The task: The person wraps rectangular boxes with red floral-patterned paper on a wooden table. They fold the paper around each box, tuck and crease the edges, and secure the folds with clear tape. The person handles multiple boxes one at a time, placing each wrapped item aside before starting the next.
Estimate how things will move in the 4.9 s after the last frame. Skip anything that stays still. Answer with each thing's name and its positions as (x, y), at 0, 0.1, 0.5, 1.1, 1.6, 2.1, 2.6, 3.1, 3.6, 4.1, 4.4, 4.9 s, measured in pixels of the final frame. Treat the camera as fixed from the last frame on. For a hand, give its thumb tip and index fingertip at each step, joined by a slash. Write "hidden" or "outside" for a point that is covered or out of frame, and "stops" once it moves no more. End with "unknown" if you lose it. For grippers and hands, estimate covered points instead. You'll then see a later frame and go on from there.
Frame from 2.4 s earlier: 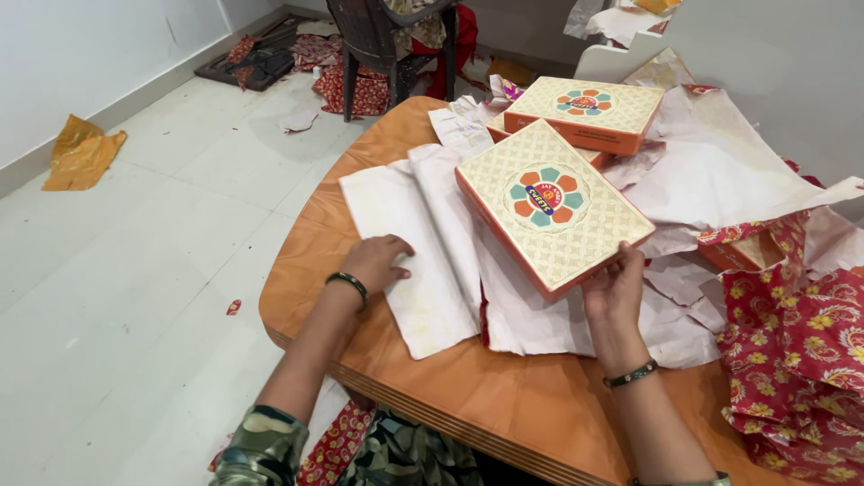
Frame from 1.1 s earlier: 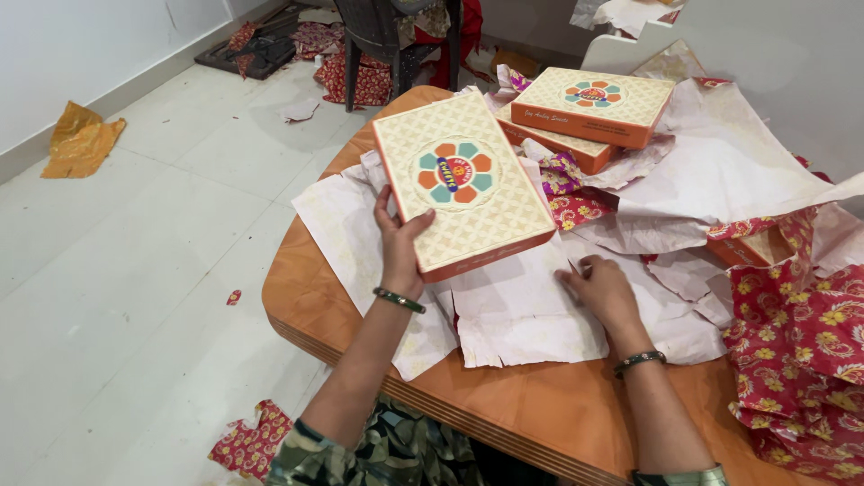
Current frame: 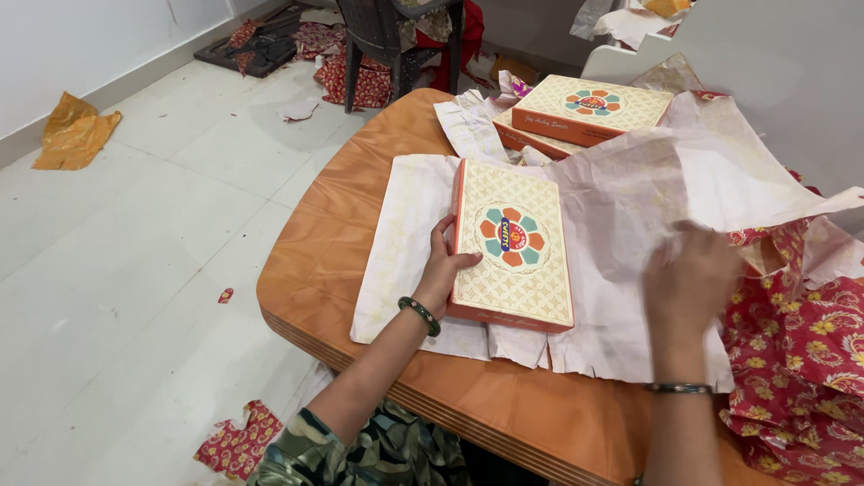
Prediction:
cream and orange sweets box: (512, 243) (519, 239) (558, 229) (516, 241) (492, 245) (486, 243) (484, 243) (488, 242) (487, 241) (490, 244) (497, 249) (464, 244)
red floral wrapping paper with white back: (581, 263) (589, 270) (522, 302) (482, 264) (482, 264) (482, 264) (482, 264) (482, 264) (490, 262) (472, 256) (456, 257) (481, 261)
left hand: (480, 256)/(452, 217) (484, 256)/(455, 215) (461, 255)/(450, 225) (485, 228)/(459, 205) (454, 238)/(438, 210) (447, 237)/(430, 208) (446, 235)/(430, 207) (448, 235)/(433, 208) (446, 234)/(433, 207) (450, 237)/(437, 208) (462, 245)/(448, 216) (465, 248)/(449, 219)
right hand: (659, 246)/(680, 235) (588, 249)/(608, 243) (600, 245)/(608, 241) (558, 255)/(562, 250) (531, 267)/(538, 246) (524, 271)/(542, 247) (522, 272)/(541, 247) (532, 267)/(550, 242) (639, 277)/(646, 281) (588, 244)/(579, 231) (551, 252)/(544, 241) (523, 255)/(504, 249)

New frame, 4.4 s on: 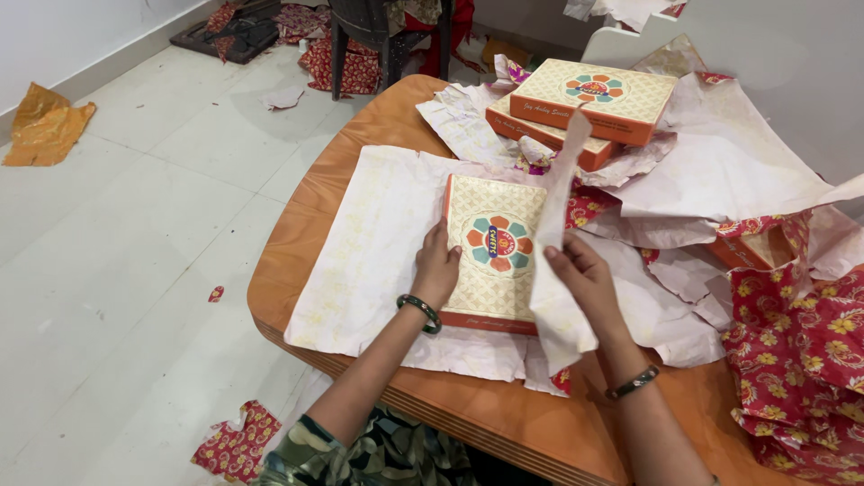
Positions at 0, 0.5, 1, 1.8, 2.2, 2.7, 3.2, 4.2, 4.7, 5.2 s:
cream and orange sweets box: (494, 250) (459, 245) (459, 239) (461, 241) (461, 245) (460, 246) (460, 247) (463, 234) (455, 260) (455, 260)
red floral wrapping paper with white back: (452, 266) (479, 271) (479, 272) (478, 274) (481, 277) (480, 278) (479, 279) (476, 286) (470, 281) (472, 279)
left hand: (458, 247)/(442, 216) (461, 250)/(443, 219) (463, 251)/(447, 221) (463, 248)/(448, 220) (459, 250)/(447, 221) (459, 253)/(448, 224) (456, 254)/(446, 225) (477, 261)/(451, 227) (410, 231)/(383, 204) (392, 220)/(381, 197)
right hand: (551, 255)/(543, 242) (521, 260)/(501, 252) (533, 267)/(543, 237) (537, 234)/(545, 213) (538, 236)/(549, 218) (528, 241)/(543, 222) (526, 239)/(543, 221) (492, 275)/(507, 242) stops

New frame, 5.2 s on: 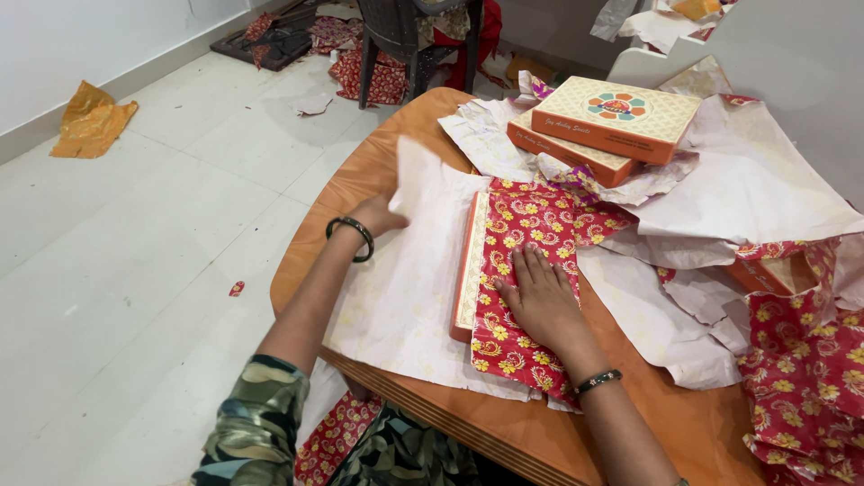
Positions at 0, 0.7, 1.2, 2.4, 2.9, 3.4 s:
red floral wrapping paper with white back: (486, 283) (502, 280) (513, 285) (524, 283) stops
left hand: (411, 222)/(402, 200) (451, 204)/(447, 192) (494, 247)/(478, 217) (535, 269)/(525, 237) (546, 276)/(543, 243) (550, 282)/(544, 246)
right hand: (501, 282)/(520, 249) (509, 305)/(520, 268) (526, 277)/(526, 255) (548, 275)/(570, 235) (555, 270)/(574, 235) (573, 260)/(579, 241)

